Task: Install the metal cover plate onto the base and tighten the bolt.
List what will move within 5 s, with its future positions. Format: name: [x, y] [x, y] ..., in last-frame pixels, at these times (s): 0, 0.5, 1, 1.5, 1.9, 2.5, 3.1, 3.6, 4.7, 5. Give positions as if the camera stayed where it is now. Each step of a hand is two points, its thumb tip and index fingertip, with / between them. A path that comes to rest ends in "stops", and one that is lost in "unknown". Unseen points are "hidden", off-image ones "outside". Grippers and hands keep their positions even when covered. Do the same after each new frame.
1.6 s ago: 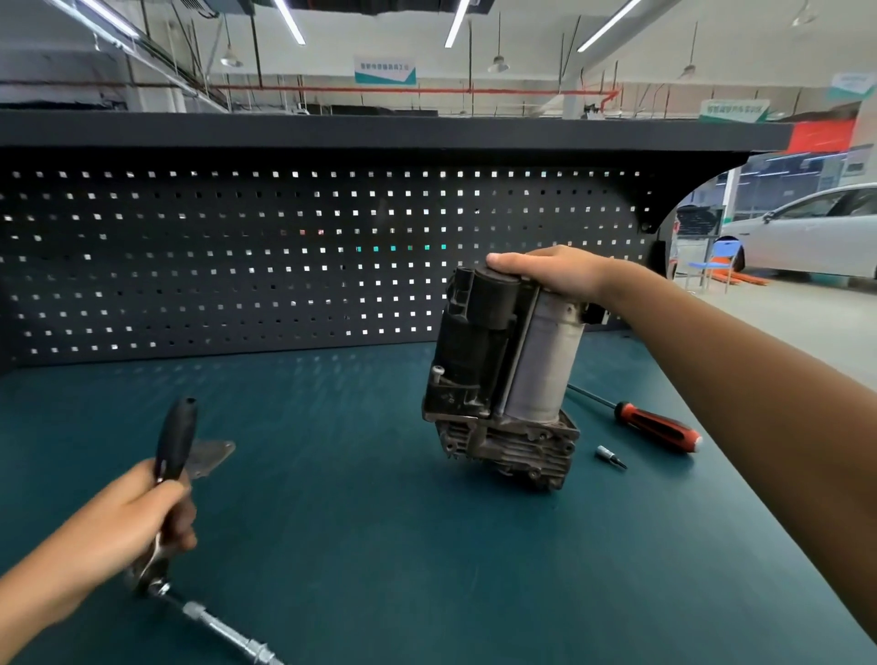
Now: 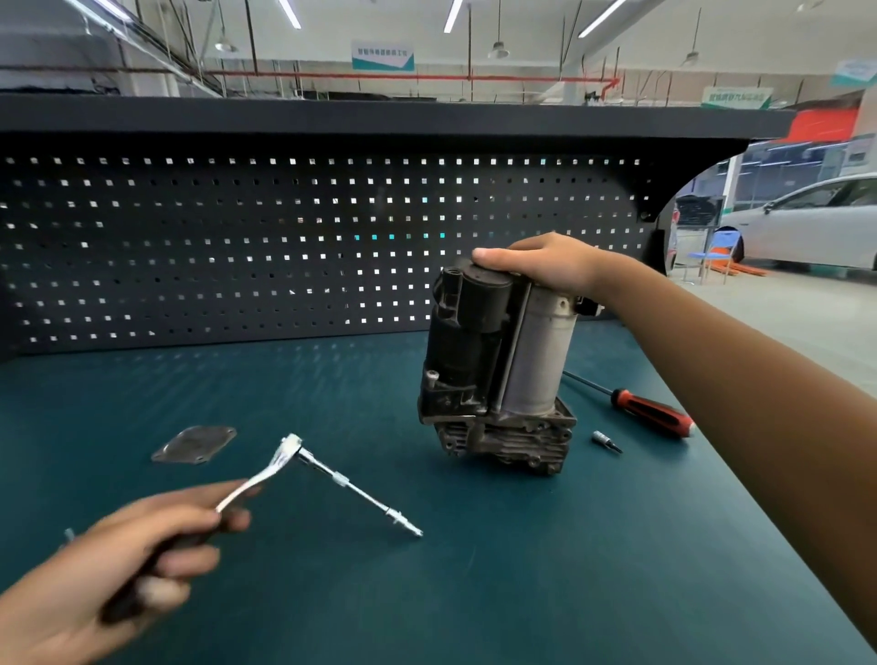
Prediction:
chrome ratchet wrench with black grip and extension bar: [284, 454] [305, 275] [322, 309] [324, 293] [354, 273] [330, 265] [344, 266] [342, 267] [337, 288] [346, 283]
black and silver air compressor assembly: [500, 367] [483, 372] [479, 370] [480, 373] [479, 373] [477, 376] [473, 374] stops
left hand: [204, 544]/[255, 502] [245, 337]/[290, 295] [256, 363]/[296, 322] [264, 328]/[298, 300] [298, 278]/[338, 272] [285, 271]/[325, 257] [302, 294]/[307, 284] [328, 270]/[276, 307] [302, 301]/[240, 345] [310, 299]/[246, 342]
right hand: [469, 252]/[480, 267] [425, 269]/[458, 284] [460, 271]/[457, 287] [458, 267]/[455, 285] [460, 272]/[412, 262] [415, 277]/[412, 272] [421, 347]/[426, 252] [448, 317]/[456, 267] [484, 350]/[453, 287] [487, 342]/[452, 280]

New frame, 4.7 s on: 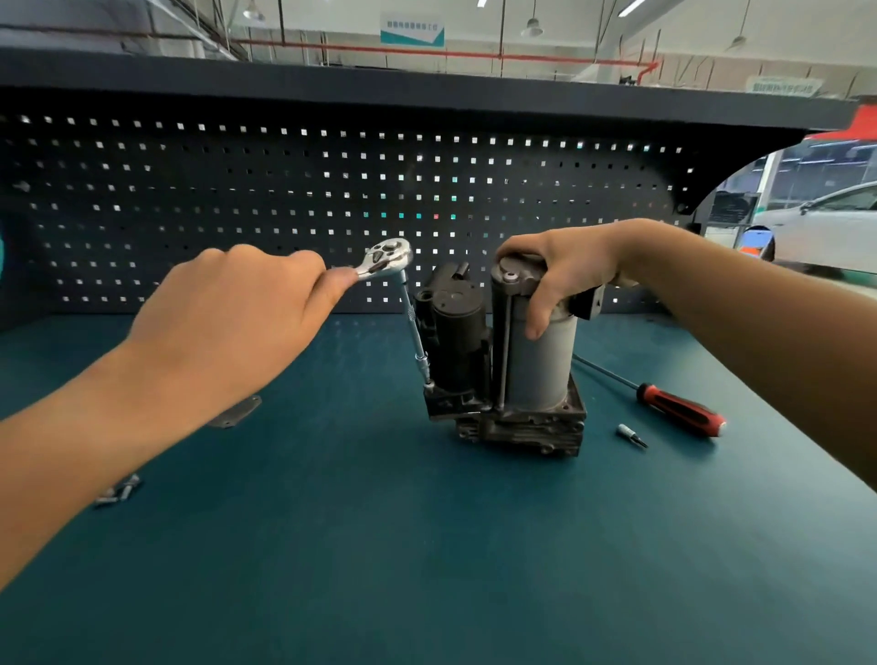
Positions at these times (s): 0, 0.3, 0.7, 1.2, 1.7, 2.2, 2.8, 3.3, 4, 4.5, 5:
chrome ratchet wrench with black grip and extension bar: [382, 259] [391, 254] [393, 236] [434, 240] [373, 253] [423, 234] [411, 241] [424, 236] [429, 234] [468, 257] [432, 268]
black and silver air compressor assembly: [502, 357] [504, 351] [505, 351] [508, 351] [509, 352] [511, 349] [512, 350] [512, 347] [525, 346] stops
left hand: [349, 269]/[282, 311] [356, 267]/[287, 308] [343, 222]/[298, 257] [407, 235]/[341, 259] [353, 280]/[294, 303] [400, 214]/[330, 248] [391, 256]/[320, 265] [405, 225]/[335, 251] [378, 225]/[336, 237] [411, 253]/[339, 262] [387, 288]/[323, 305]
right hand: [519, 333]/[489, 268] [523, 325]/[488, 260] [529, 317]/[489, 259] [514, 317]/[498, 263] [530, 314]/[490, 249] [526, 329]/[492, 260] [531, 312]/[495, 253] [524, 309]/[486, 245] [563, 308]/[507, 260] [549, 328]/[497, 245] [524, 301]/[549, 245]

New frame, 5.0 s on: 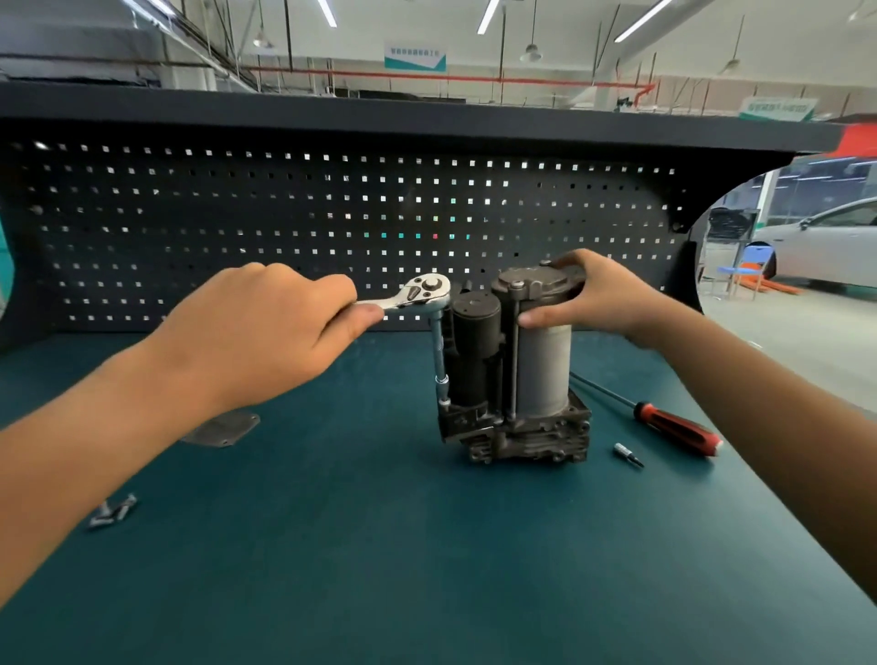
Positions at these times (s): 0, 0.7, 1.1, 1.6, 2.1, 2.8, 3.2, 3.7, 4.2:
chrome ratchet wrench with black grip and extension bar: [422, 293] [313, 308] [276, 340] [230, 338] [158, 350] [130, 364] [148, 342] [177, 359] [179, 389]
black and silver air compressor assembly: [514, 370] [483, 364] [453, 364] [432, 426] [429, 428] [422, 446] [419, 451] [416, 443] [402, 447]
left hand: [377, 314]/[317, 329] [284, 331]/[246, 380] [254, 373]/[242, 422] [205, 368]/[196, 417] [130, 378]/[133, 427] [101, 382]/[110, 429] [134, 371]/[139, 423] [151, 392]/[164, 457] [129, 413]/[116, 475]
right hand: [517, 322]/[542, 267] [473, 295]/[483, 291] [426, 297]/[442, 300] [387, 325]/[399, 339] [319, 369]/[365, 389] [302, 400]/[331, 407] [298, 568]/[305, 485] [343, 473]/[354, 454] [395, 537]/[441, 398]

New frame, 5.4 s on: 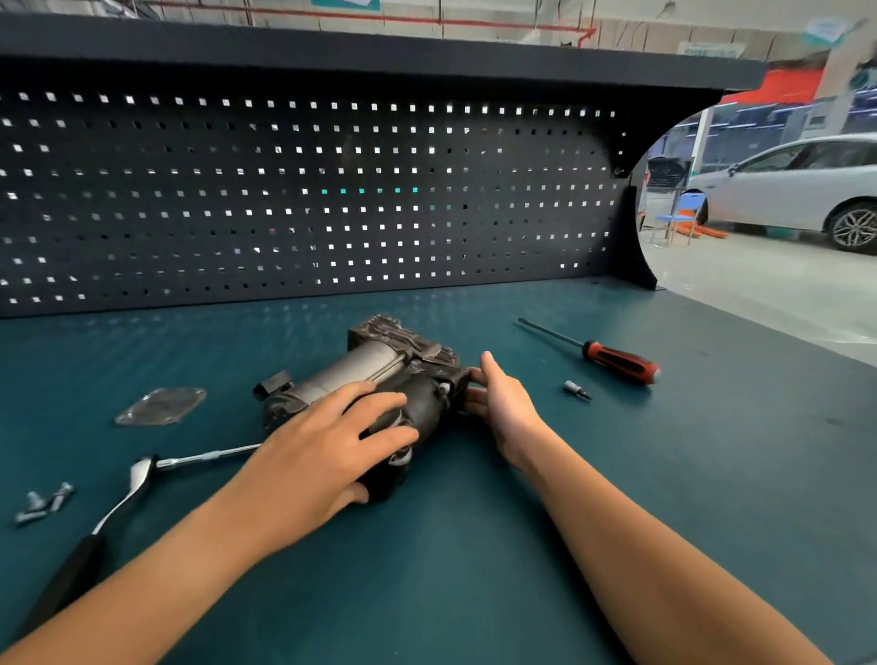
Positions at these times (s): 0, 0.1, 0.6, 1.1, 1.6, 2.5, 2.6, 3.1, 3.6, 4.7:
chrome ratchet wrench with black grip and extension bar: [141, 477] [141, 477] [141, 477] [141, 477] [141, 477] [141, 477] [141, 477] [131, 489] [124, 490] [18, 430]
black and silver air compressor assembly: [370, 398] [369, 398] [343, 377] [288, 359] [287, 355] [277, 356] [280, 353] [264, 360] [269, 362] [339, 366]
left hand: [341, 529]/[396, 443] [347, 515]/[390, 428] [317, 433]/[322, 345] [252, 360]/[228, 309] [273, 379]/[256, 293] [243, 372]/[227, 295] [234, 373]/[213, 290] [172, 532]/[156, 521] [192, 551]/[141, 569] [106, 436]/[144, 399]
right hand: [479, 354]/[447, 380] [487, 348]/[449, 368] [452, 343]/[432, 325] [348, 362]/[357, 316] [283, 351]/[349, 287] [239, 371]/[267, 274] [184, 388]/[198, 322] [237, 359]/[225, 309] [239, 366]/[229, 296] [362, 365]/[321, 303]

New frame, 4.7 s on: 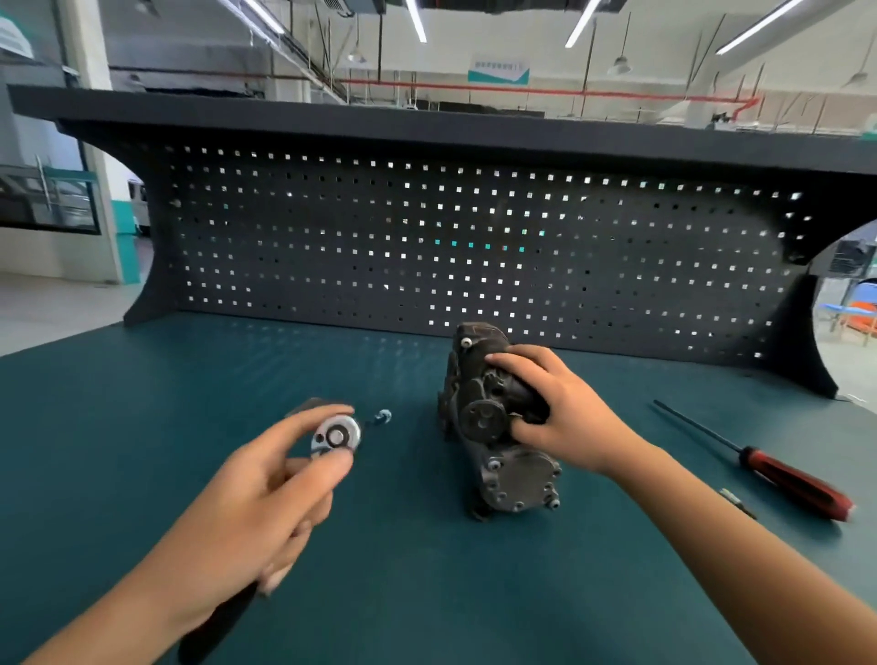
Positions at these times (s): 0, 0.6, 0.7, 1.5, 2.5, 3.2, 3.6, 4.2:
chrome ratchet wrench with black grip and extension bar: [334, 437] [446, 412] [439, 392] [387, 375] [395, 434] [448, 385] [481, 395] [521, 416]
black and silver air compressor assembly: [493, 418] [503, 419] [502, 419] [496, 419] [523, 415] [513, 417] stops
left hand: [346, 448]/[370, 421] [470, 425]/[461, 386] [470, 407]/[461, 380] [397, 393]/[414, 364] [260, 423]/[320, 401] [367, 253]/[382, 307] [412, 266]/[413, 328] [470, 296]/[447, 358]
right hand: [510, 421]/[482, 354] [512, 417]/[502, 351] [515, 411]/[504, 352] [502, 387]/[499, 347] [416, 332]/[432, 365] [490, 372]/[497, 355] [497, 371]/[505, 355] [497, 371]/[510, 357]

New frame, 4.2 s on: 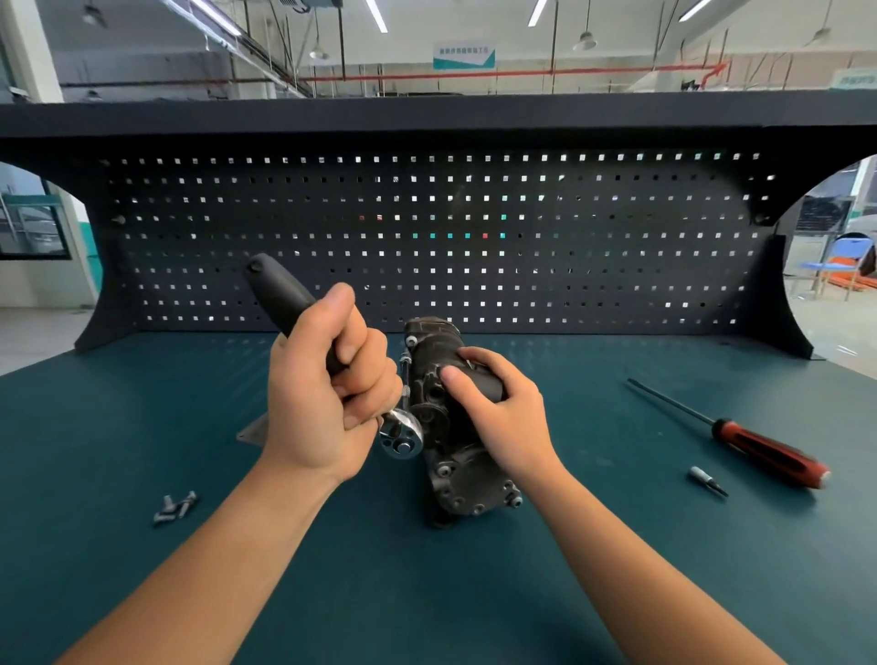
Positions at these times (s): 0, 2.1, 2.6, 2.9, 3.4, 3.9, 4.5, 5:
chrome ratchet wrench with black grip and extension bar: [399, 433] hidden [356, 406] [351, 412] [343, 422] [309, 389] [327, 454] [359, 447]

